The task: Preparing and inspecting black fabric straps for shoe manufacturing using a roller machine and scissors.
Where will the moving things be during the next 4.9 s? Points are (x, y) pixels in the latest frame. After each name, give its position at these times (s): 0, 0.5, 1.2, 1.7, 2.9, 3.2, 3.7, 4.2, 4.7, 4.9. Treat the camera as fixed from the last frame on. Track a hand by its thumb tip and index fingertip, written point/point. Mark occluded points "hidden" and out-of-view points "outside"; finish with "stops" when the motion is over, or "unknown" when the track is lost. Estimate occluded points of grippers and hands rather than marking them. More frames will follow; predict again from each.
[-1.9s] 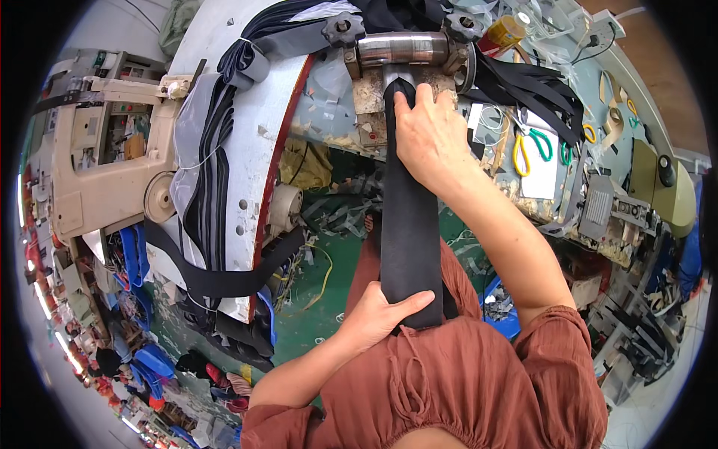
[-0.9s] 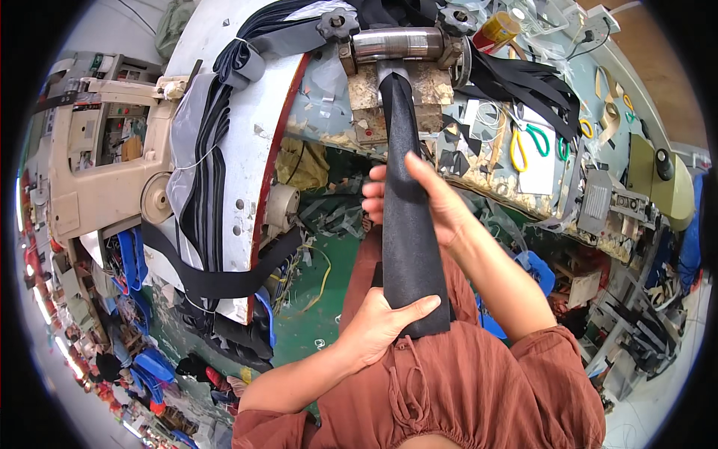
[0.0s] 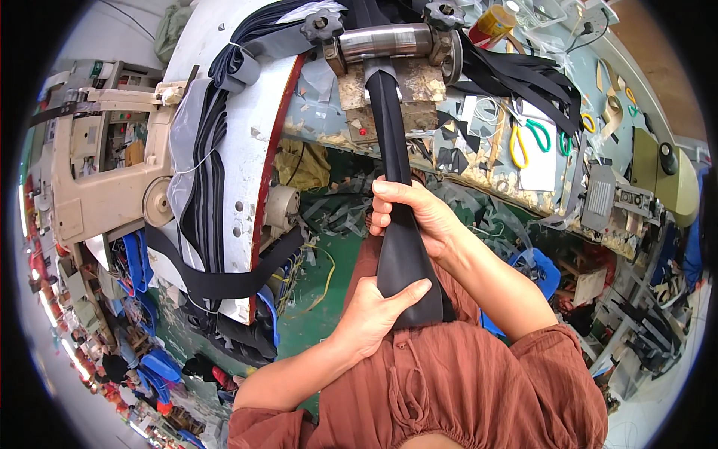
black fabric strap: (401, 213) (397, 212) (395, 203) (388, 170) (377, 83) (388, 141) (388, 148) (387, 129) (369, 23) (367, 2)
left hand: (424, 281)/(424, 284) (421, 282)/(420, 283) (420, 271)/(419, 272) (406, 254)/(406, 249) (375, 187)/(390, 182) (401, 212)/(400, 197) (409, 243)/(411, 241) (406, 225)/(414, 225) (393, 181)/(405, 179) (385, 179)/(396, 174)
right hand: (379, 186)/(379, 189) (373, 184)/(376, 188) (370, 176)/(372, 182) (445, 104)/(440, 108) outside outside (481, 23)/(476, 26) (380, 12)/(405, 48) (362, 6)/(360, 32) outside

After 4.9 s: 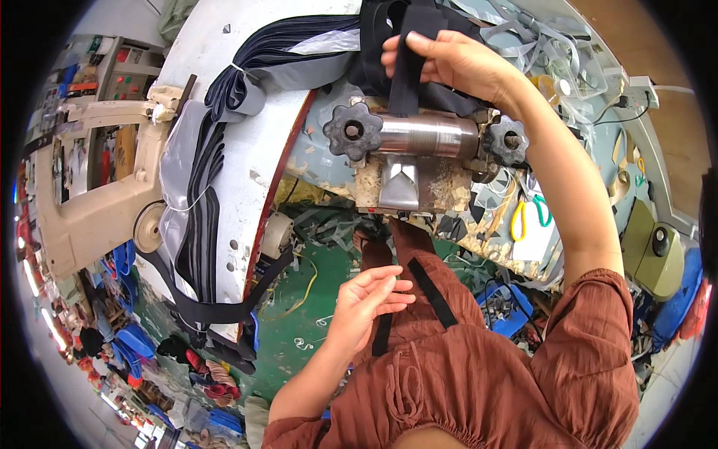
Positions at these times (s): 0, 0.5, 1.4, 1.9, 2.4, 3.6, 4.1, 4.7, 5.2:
black fabric strap: (411, 62) (532, 45) hidden hidden hidden hidden hidden hidden hidden
black fabric strap: (211, 313) (189, 300) (189, 282) (164, 329) (191, 336) (507, 369) (405, 307) (401, 377) outside
metal folding guide: (399, 183) (399, 183) (399, 183) (399, 183) (399, 183) (399, 183) (400, 266) (385, 390) outside
left hand: (387, 279)/(398, 269) (191, 318)/(191, 319) (193, 297)/(192, 300) (177, 345)/(179, 344) (265, 379)/(264, 370) (390, 264)/(375, 225) (396, 286)/(407, 275) (393, 384)/(394, 373) (413, 437)/(411, 436)
right hand: (409, 36)/(386, 47) (619, 175)/(623, 165) (288, 307)/(279, 297) (172, 299)/(191, 297) (122, 301)/(127, 295) (523, 382)/(523, 351) (416, 313)/(420, 304) (408, 379)/(422, 372) outside

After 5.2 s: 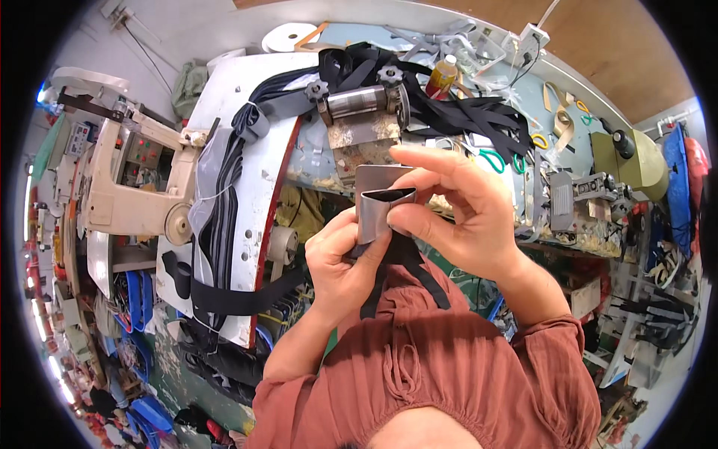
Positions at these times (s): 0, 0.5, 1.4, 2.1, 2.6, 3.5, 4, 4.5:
black fabric strap: (398, 249) (416, 251) (413, 250) (416, 257) (402, 277) (451, 227) (447, 223) (432, 225)
metal folding guide: (381, 204) (398, 203) (413, 203) (407, 200) (405, 222) (428, 118) (413, 111) (407, 104)
left hand: (388, 231)/(384, 228) (397, 225)/(393, 221) (405, 234)/(397, 228) (399, 230)/(395, 227) (386, 253)/(386, 244) (360, 160)/(460, 192) (334, 162)/(445, 168) (332, 174)/(439, 168)
right hand: (397, 220)/(397, 149) (424, 217)/(425, 160) (445, 138)/(451, 134) (442, 177)/(452, 174) (470, 203)/(465, 194) (431, 97)/(427, 105) (415, 90)/(417, 105) (411, 79)/(406, 98)

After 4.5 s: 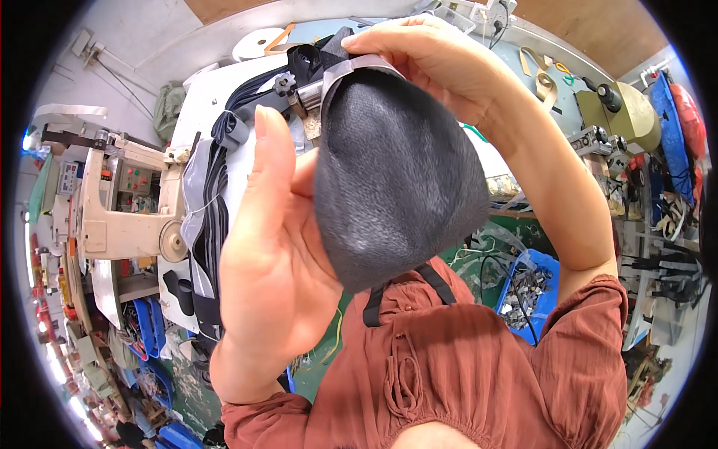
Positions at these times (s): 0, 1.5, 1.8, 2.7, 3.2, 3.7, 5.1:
black fabric strap: (395, 180) (334, 200) (349, 203) (359, 188) (330, 213) (339, 213) (383, 244)
metal folding guide: (357, 70) (269, 180) (286, 179) (288, 156) (292, 149) (305, 164) (361, 196)
left hand: (261, 132)/(373, 102) (315, 206)/(309, 190) (330, 210)/(321, 189) (279, 200)/(313, 178) (267, 234)/(320, 180) (327, 207)/(335, 199) (377, 222)/(375, 211)
right hand: (350, 41)/(352, 61) (360, 185)/(368, 146) (363, 182)/(357, 169) (382, 188)/(382, 184) (353, 195)/(358, 188) (351, 202)/(361, 190) (377, 207)/(374, 169)

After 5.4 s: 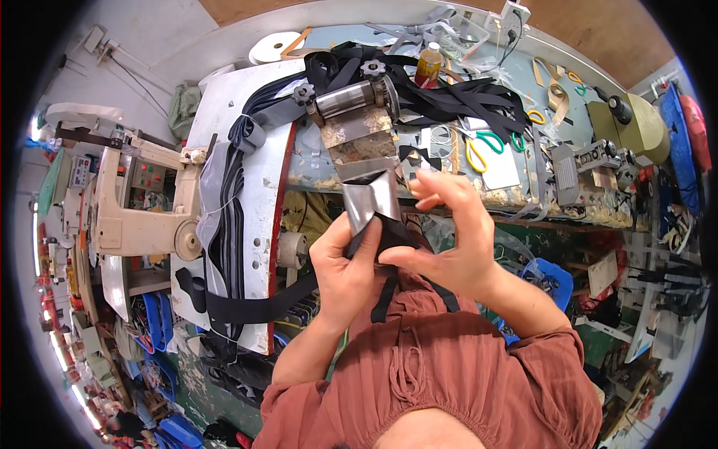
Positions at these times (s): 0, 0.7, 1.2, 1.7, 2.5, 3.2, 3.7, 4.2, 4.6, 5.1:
black fabric strap: (393, 238) (381, 247) (379, 233) (387, 233) (396, 254) (393, 252) (399, 254) (396, 251) (400, 243) (386, 258)
metal folding guide: (370, 196) (331, 173) (352, 167) (361, 181) (375, 209) (374, 211) (392, 211) (392, 206) (383, 195) (386, 208)
left hand: (381, 226)/(384, 218) (347, 210)/(351, 193) (383, 234)/(380, 210) (374, 225)/(380, 214) (387, 244)/(388, 231) (386, 241)/(386, 233) (392, 253)/(389, 243) (385, 243)/(374, 251) (387, 234)/(376, 237) (374, 245)/(366, 245)
right hand: (394, 234)/(414, 177) (400, 243)/(403, 235) (400, 216)/(397, 214) (397, 219)/(406, 212) (388, 223)/(386, 166) (392, 214)/(390, 187) (411, 173)/(415, 176) (418, 152)/(424, 140) (402, 184)/(410, 182) (429, 191)/(427, 183)

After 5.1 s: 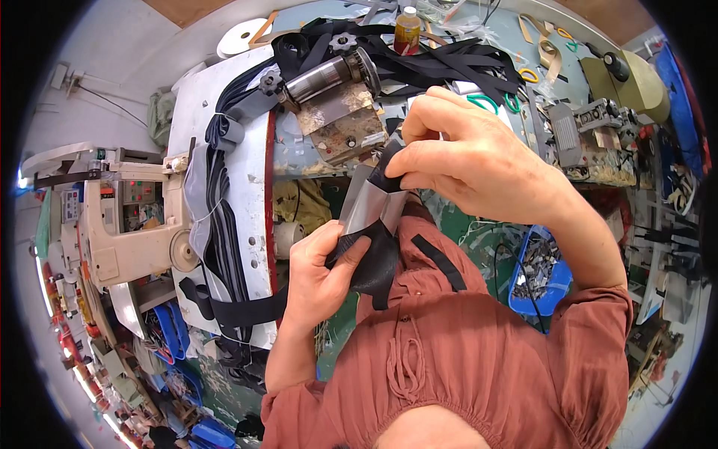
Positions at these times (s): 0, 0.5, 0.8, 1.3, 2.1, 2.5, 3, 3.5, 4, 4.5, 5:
black fabric strap: (378, 258) (378, 252) (377, 247) (373, 237) (385, 211) (363, 197) (367, 187) (353, 162) (361, 184) (362, 191) (364, 190)
metal folding guide: (371, 202) (371, 198) (371, 192) (359, 184) (370, 162) (307, 131) (326, 122) (321, 99) stops
left hand: (365, 242)/(356, 242) (366, 239)/(361, 234) (365, 235)/(356, 239) (363, 224)/(356, 227) (379, 206)/(374, 214) (335, 161)/(347, 167) (341, 139)/(335, 147) (362, 165)/(368, 166) (397, 238)/(398, 233) (393, 242)/(392, 242) (401, 247)/(399, 256)
right hand: (418, 180)/(415, 172) (421, 185)/(418, 178) (416, 169)/(411, 166) (390, 160)/(389, 144) (358, 135)/(361, 101) (383, 216)/(390, 207) (375, 193)/(376, 195) (378, 181)/(384, 181) (340, 149)/(336, 162) (334, 163)/(347, 165) (337, 170)/(347, 170)

